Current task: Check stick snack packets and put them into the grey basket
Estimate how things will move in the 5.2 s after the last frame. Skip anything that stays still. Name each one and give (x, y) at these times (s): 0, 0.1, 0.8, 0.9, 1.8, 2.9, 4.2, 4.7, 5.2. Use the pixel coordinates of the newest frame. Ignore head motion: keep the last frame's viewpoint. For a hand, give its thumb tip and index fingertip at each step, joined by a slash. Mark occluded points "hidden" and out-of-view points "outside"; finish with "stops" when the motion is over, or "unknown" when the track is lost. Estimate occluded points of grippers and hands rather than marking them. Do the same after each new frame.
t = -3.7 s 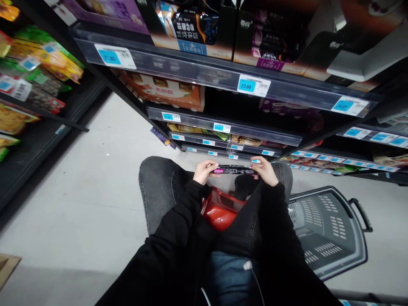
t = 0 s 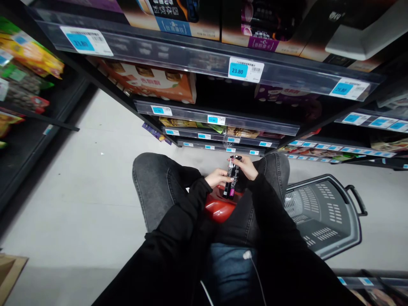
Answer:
black and pink stick packet: (233, 177) (232, 175) (234, 176) (233, 175) (217, 158) (215, 154) (231, 156) (232, 159) (229, 153)
left hand: (235, 180)/(235, 180) (234, 178)/(235, 178) (236, 176)/(235, 180) (236, 175)/(233, 179) (217, 157)/(212, 157) (204, 152)/(208, 154) (223, 165)/(219, 163) (225, 167)/(223, 166) (217, 158)/(214, 158)
right hand: (230, 160)/(229, 160) (229, 164)/(229, 158) (234, 155)/(235, 159) (233, 155)/(233, 157) (226, 168)/(223, 161) (233, 158)/(232, 153) (251, 150)/(252, 149) stops

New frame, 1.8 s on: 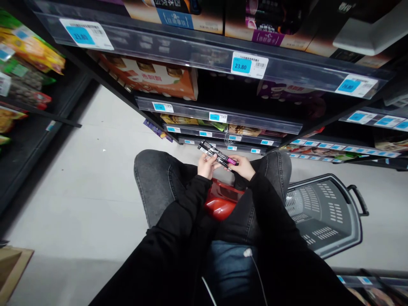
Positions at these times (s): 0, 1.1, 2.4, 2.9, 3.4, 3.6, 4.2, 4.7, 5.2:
black and pink stick packet: (218, 156) (216, 152) (232, 154) (234, 157) (230, 151) (228, 153) (225, 155) stops
left hand: (218, 155)/(213, 155) (205, 149)/(209, 152) (224, 163)/(220, 161) (226, 164)/(224, 164) (218, 156)/(215, 155) (220, 158)/(213, 156) (220, 159)/(209, 154) (219, 157)/(211, 154) (214, 161)/(212, 160)
right hand: (227, 166)/(224, 158) (234, 156)/(233, 150) (253, 149)/(254, 147) (252, 149)/(254, 148) (251, 147)/(252, 145) (246, 151)/(250, 146) (235, 158)/(241, 150) (234, 158)/(238, 151) (246, 157)/(243, 149)

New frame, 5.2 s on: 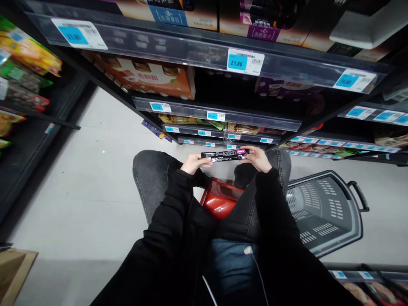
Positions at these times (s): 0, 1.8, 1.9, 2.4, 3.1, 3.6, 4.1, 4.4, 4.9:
black and pink stick packet: hidden hidden hidden hidden outside (229, 145) (227, 150) (225, 150) (224, 155)
left hand: (213, 159)/(211, 159) (214, 166)/(214, 164) (212, 173)/(211, 168) (213, 177)/(212, 173) (214, 172)/(214, 166) (210, 152)/(215, 144) (215, 155)/(211, 146) (217, 157)/(213, 148) (212, 154)/(209, 151)

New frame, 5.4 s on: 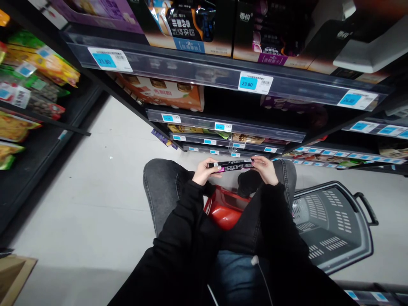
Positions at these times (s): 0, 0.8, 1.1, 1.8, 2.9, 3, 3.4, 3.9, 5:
black and pink stick packet: (231, 166) (234, 171) (225, 164) (223, 164) (238, 165) (238, 165) (237, 166) (235, 169) (234, 165)
left hand: (222, 169)/(218, 165) (237, 177)/(235, 176) (229, 166)/(230, 164) (212, 155)/(213, 158) (232, 177)/(235, 163) (232, 177)/(235, 163) (230, 173)/(232, 167) (226, 170)/(230, 168) (223, 166)/(220, 162)
right hand: (252, 163)/(252, 159) (235, 169)/(237, 161) (230, 174)/(231, 163) (234, 172)/(235, 172) (252, 161)/(254, 153) (252, 161)/(254, 154) (252, 160)/(253, 156) (250, 164)/(252, 162) (251, 161)/(257, 157)

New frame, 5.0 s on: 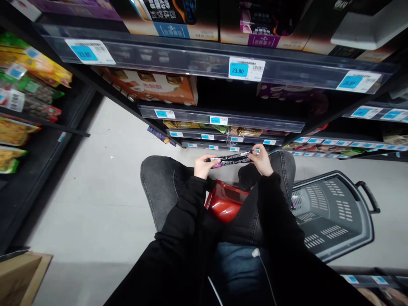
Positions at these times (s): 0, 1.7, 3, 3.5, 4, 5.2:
black and pink stick packet: (231, 159) (234, 177) (218, 154) (221, 152) (231, 151) (232, 166)
left hand: (220, 160)/(216, 157) (240, 179)/(236, 176) (209, 151)/(210, 156) (209, 152)/(209, 153) (215, 156)/(218, 155) (235, 173)/(233, 170)
right hand: (247, 154)/(253, 150) (233, 157)/(232, 160) (236, 156)/(238, 152) (243, 153)/(245, 149) (253, 149)/(254, 144) (235, 159)/(241, 152)

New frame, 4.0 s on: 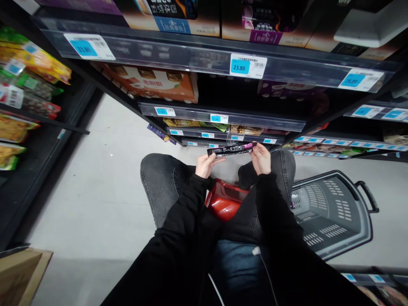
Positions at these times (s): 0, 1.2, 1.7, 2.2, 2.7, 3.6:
black and pink stick packet: (231, 150) (232, 165) (236, 167) (237, 168) (232, 165) (238, 164)
left hand: (215, 153)/(218, 153) (235, 171)/(233, 169) (239, 173)/(237, 171) (238, 175)/(236, 175) (233, 168)/(232, 166) (237, 182)/(239, 163)
right hand: (253, 147)/(254, 142) (235, 158)/(241, 150) (243, 152)/(244, 151) (248, 150)/(247, 153) (234, 160)/(239, 150) (245, 151)/(248, 150)

